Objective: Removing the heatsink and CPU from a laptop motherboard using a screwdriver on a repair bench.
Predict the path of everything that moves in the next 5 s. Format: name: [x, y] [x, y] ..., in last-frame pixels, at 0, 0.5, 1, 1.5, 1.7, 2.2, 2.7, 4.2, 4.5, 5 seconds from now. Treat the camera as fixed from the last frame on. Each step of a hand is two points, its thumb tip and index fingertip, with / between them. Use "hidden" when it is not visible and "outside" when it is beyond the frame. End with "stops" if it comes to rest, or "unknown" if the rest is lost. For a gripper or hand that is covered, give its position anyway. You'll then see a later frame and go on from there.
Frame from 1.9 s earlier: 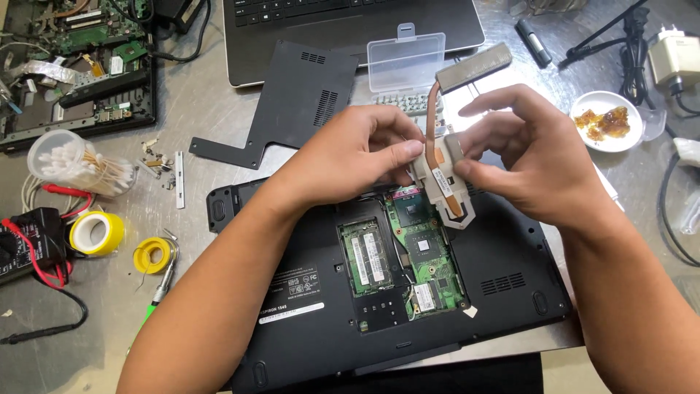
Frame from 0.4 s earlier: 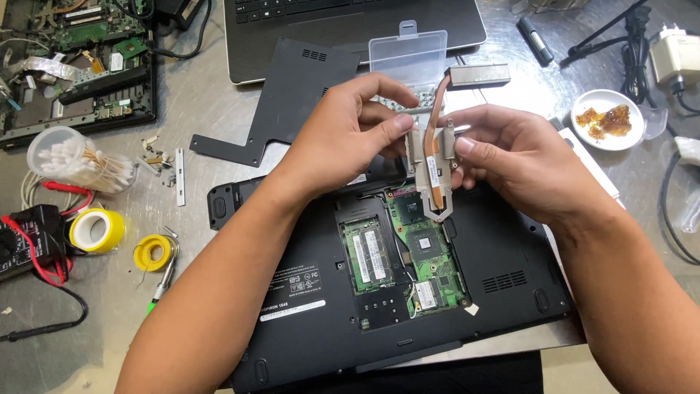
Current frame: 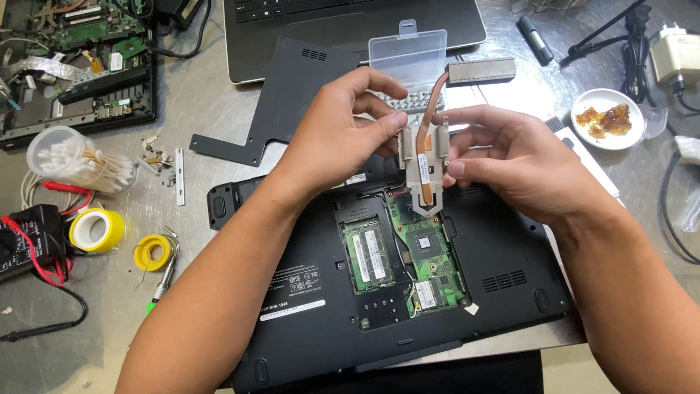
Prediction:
heatsink with copper heat pipe: [424, 148] [433, 142] [431, 136] [430, 131] [429, 133] [433, 133] [420, 141] [445, 153] [443, 146] [290, 78]
left hand: [404, 118]/[404, 99] [421, 129]/[408, 100] [418, 125]/[409, 94] [416, 124]/[406, 90] [415, 126]/[406, 91] [415, 128]/[411, 97] [431, 163]/[445, 122] [426, 138]/[446, 119] [432, 139]/[442, 106] [277, 73]/[274, 46]
right hand: [450, 170]/[434, 121] [453, 165]/[444, 102] [449, 158]/[449, 107] [459, 149]/[456, 103] [458, 150]/[455, 106] [463, 150]/[472, 105] [439, 181]/[453, 145] [520, 90]/[527, 62] [519, 87]/[525, 60] [497, 104]/[498, 72]

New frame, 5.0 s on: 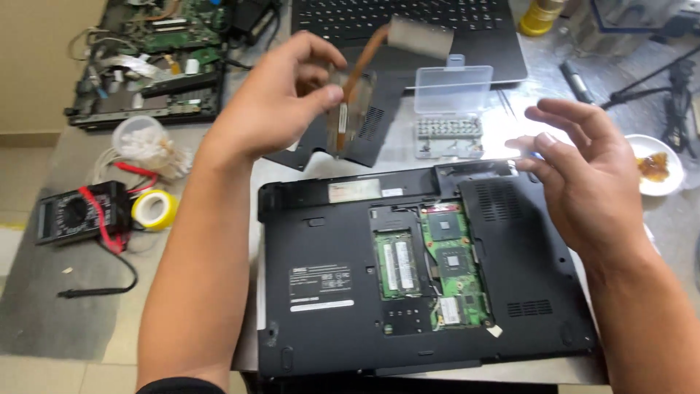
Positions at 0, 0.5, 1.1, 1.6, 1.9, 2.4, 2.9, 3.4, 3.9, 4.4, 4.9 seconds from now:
heatsink with copper heat pipe: [350, 96] [325, 119] [313, 84] [251, 193] [210, 379] outside outside [82, 340] [126, 290] [125, 282] [125, 282]
black laptop cover panel: [366, 123] [350, 120] [341, 87] [293, 246] [278, 382] outside outside [146, 326] [161, 294] [168, 284] [168, 284]
blue-handled screwdriver: [530, 149] [530, 149] [530, 149] [530, 149] hidden hidden hidden hidden hidden hidden [549, 180]
left hand: [339, 91]/[341, 69] [319, 109]/[324, 93] [311, 69]/[307, 58] [231, 192]/[217, 164] outside/[165, 359] outside outside [42, 346]/[43, 312] [113, 296]/[90, 265] [117, 302]/[86, 274] [430, 230]/[441, 188]
right hand: [537, 139]/[540, 110] [516, 146]/[515, 127] [508, 154]/[501, 136] [455, 264]/[419, 194] [339, 337]/[320, 292] outside [170, 393]/outside [153, 391]/[142, 316] [169, 350]/[159, 299] [492, 196]/[490, 154] [547, 183]/[534, 154]

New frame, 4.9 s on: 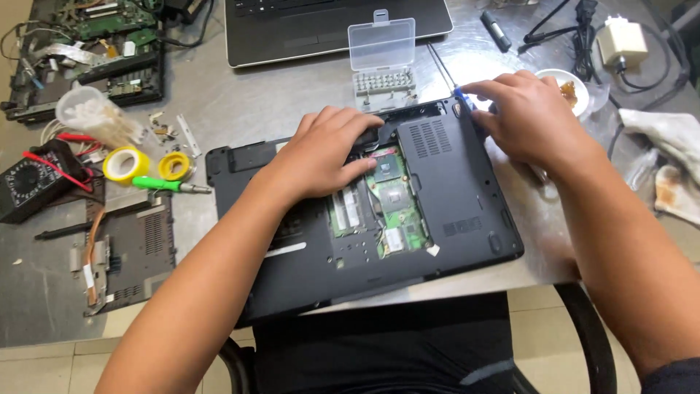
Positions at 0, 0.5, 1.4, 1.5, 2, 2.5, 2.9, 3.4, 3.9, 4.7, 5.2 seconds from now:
green-handled screwdriver: [164, 185] [164, 185] [164, 185] [164, 185] [164, 185] [166, 178] [199, 177] [400, 125] [456, 82] [477, 67] [474, 70]
blue-handled screwdriver: [464, 101] [466, 76] [286, 48] [297, 50] [482, 45] [468, 101] [476, 110] [476, 110] hidden hidden hidden
left hand: [372, 166]/[379, 127] [372, 154]/[384, 133] [325, 101]/[327, 91] [327, 102]/[326, 97] [212, 105]/[219, 85] [179, 180]/[176, 176] [174, 136]/[166, 115] [366, 76]/[359, 62] [356, 30]/[356, 27] [372, 69]/[370, 62] [372, 74]/[371, 72]
right hand: [475, 115]/[463, 92] [468, 109]/[455, 91] [413, 118]/[395, 94] [416, 124]/[400, 106] [504, 66]/[508, 61] [471, 108]/[479, 92] [471, 101]/[477, 83] [418, 154]/[395, 132] [459, 85]/[443, 96] [483, 71]/[464, 80] [478, 76]/[462, 80]

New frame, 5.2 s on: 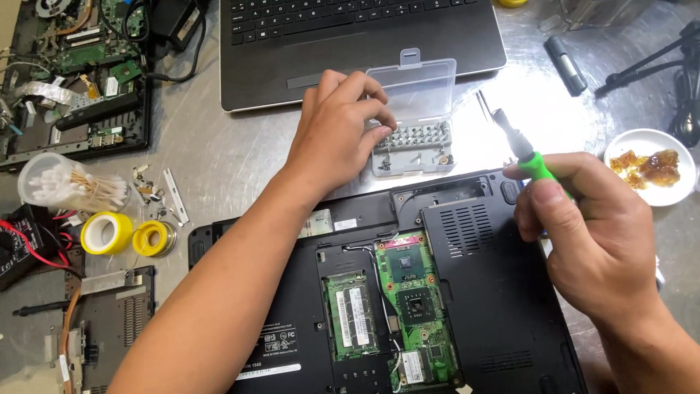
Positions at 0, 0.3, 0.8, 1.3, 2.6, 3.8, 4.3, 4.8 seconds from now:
green-handled screwdriver: [534, 166] [520, 168] [523, 170] [519, 173] [519, 174] [486, 185] [492, 188] [483, 237]
left hand: [391, 134]/[390, 133] [395, 134]/[393, 133] [390, 130]/[392, 129] [391, 131]/[386, 129] [365, 121]/[380, 124] [418, 131]/[417, 136] [430, 140]/[427, 141] [406, 216]/[415, 190]
right hand: [539, 180]/[513, 175] [532, 180]/[508, 176] [532, 184]/[509, 179] [528, 184]/[508, 180] [528, 184]/[507, 181] [494, 194]/[489, 180] [493, 191]/[492, 175] [493, 215]/[507, 199]

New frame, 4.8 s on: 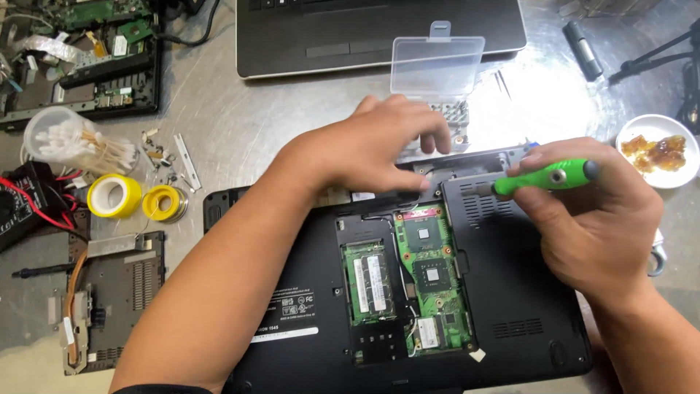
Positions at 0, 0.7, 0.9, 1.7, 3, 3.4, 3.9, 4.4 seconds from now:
green-handled screwdriver: [538, 178] [487, 188] [486, 187] [425, 191] [426, 187] [429, 185] [423, 192] [426, 191]
left hand: [428, 184]/[438, 159] [419, 201]/[437, 157] [419, 202]/[435, 157] [417, 203]/[434, 159] stops
right hand: [517, 182]/[534, 166] [483, 194]/[507, 155] [484, 198]/[507, 147] [427, 196]/[429, 162] [439, 187]/[445, 168] [440, 192]/[457, 163] [446, 195]/[438, 172] [442, 186]/[433, 167]

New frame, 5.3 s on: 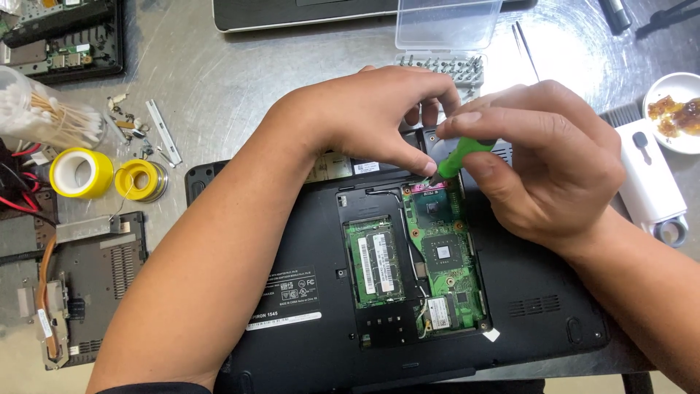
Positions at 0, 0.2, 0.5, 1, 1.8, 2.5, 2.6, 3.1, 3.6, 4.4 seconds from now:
green-handled screwdriver: [460, 154] [464, 150] [487, 137] outside [642, 118] [646, 110] [637, 96] [528, 157] [543, 179] [543, 179]
square CPU chip: [432, 207] [432, 207] [432, 207] hidden hidden [503, 208] [509, 195] [463, 163] [487, 177] [493, 178]
left hand: [428, 179]/[450, 124] [429, 179]/[451, 123] [430, 176]/[452, 123] [442, 226]/[450, 186] [417, 220]/[455, 206] [471, 221]/[537, 178] [478, 212]/[527, 136] [452, 199]/[440, 120] [474, 215]/[463, 113] [473, 194]/[458, 104]
right hand: [470, 147]/[466, 118] [474, 148]/[476, 112] [493, 140]/[513, 96] outside [671, 85]/outside [687, 75]/outside [687, 53]/outside [537, 171]/[526, 159] [481, 213]/[503, 146] [494, 215]/[492, 172]

